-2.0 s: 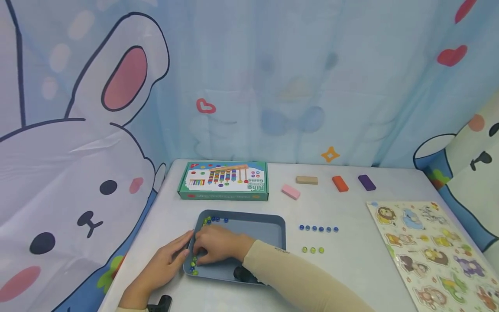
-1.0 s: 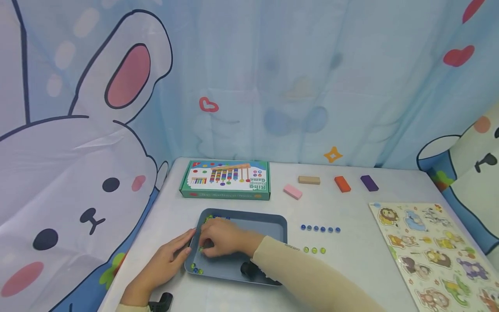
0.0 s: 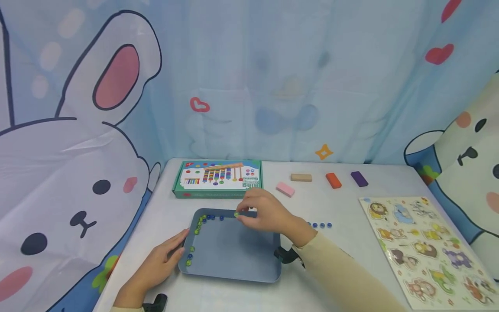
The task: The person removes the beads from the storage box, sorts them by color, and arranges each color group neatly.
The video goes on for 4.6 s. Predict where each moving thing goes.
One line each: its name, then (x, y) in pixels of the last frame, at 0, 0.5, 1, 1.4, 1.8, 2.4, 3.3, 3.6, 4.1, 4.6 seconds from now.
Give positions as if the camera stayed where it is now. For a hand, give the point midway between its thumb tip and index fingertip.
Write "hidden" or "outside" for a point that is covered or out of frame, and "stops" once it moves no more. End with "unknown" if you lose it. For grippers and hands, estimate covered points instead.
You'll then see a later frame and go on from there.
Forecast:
green glass bead: (236, 214) (271, 208) (307, 217) (323, 234) (324, 244) (324, 245) hidden hidden (324, 247) (324, 247)
right hand: (245, 216) (280, 210) (314, 220) (330, 236) (332, 246) (332, 246) (258, 219) (230, 225) (204, 246) (199, 256)

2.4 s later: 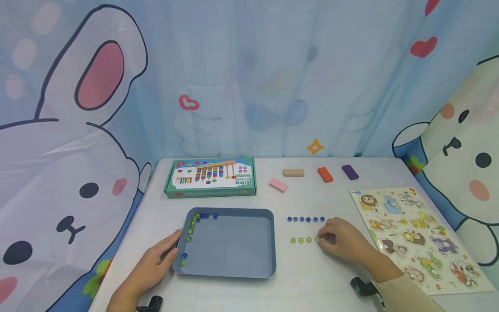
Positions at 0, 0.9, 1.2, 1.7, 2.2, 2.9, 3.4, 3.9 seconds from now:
blue glass bead: (185, 256) (185, 256) (185, 256) (185, 256) (184, 257) (186, 251) (198, 230) (221, 214)
right hand: (325, 239) (252, 216) (224, 223) (199, 245) (194, 256) (195, 250) (207, 232) (228, 216)

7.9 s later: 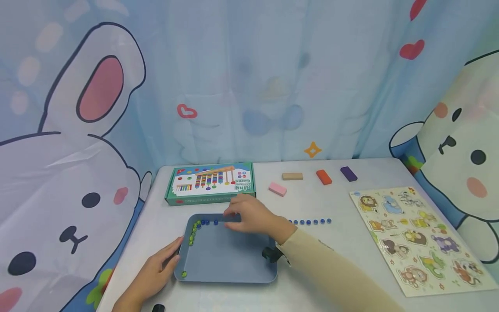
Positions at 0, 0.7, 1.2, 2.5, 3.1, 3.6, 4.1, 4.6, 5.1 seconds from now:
green glass bead: (184, 274) (184, 274) (184, 274) (209, 235) (239, 218) (273, 213) (309, 216) (325, 233) (327, 241)
right hand: (232, 222) (202, 262) (195, 275) (216, 237) (247, 221) (280, 215) (316, 219) (332, 235) (333, 243)

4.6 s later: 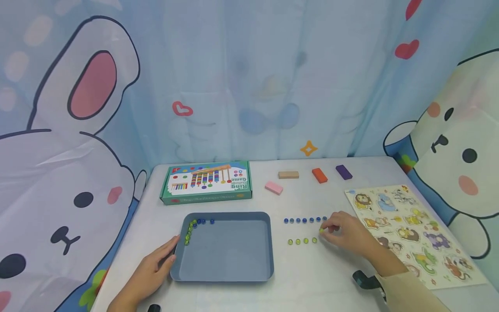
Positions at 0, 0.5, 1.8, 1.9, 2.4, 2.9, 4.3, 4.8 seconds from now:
green glass bead: (186, 243) (186, 243) (186, 243) (186, 243) (186, 243) (186, 243) (194, 239) (215, 222)
right hand: (328, 232) (329, 240) (248, 217) (239, 219) (209, 230) (196, 239) (202, 240) (223, 224)

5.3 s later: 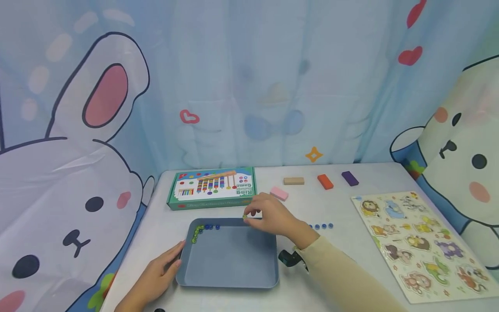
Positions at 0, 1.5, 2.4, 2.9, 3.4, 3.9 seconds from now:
green glass bead: (245, 217) (335, 234) (336, 245) stops
right hand: (252, 220) (341, 235) (342, 246) (337, 228) (280, 218) (235, 225)

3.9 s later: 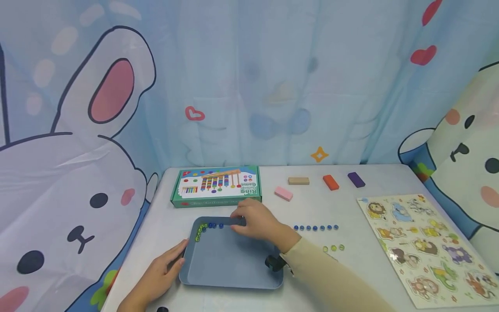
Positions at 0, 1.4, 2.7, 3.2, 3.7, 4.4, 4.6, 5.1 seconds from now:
green glass bead: (197, 239) (196, 245) (252, 215) (303, 217) (332, 226) (348, 243) stops
right hand: (239, 224) (203, 247) (258, 217) (309, 219) (338, 228) (353, 243) stops

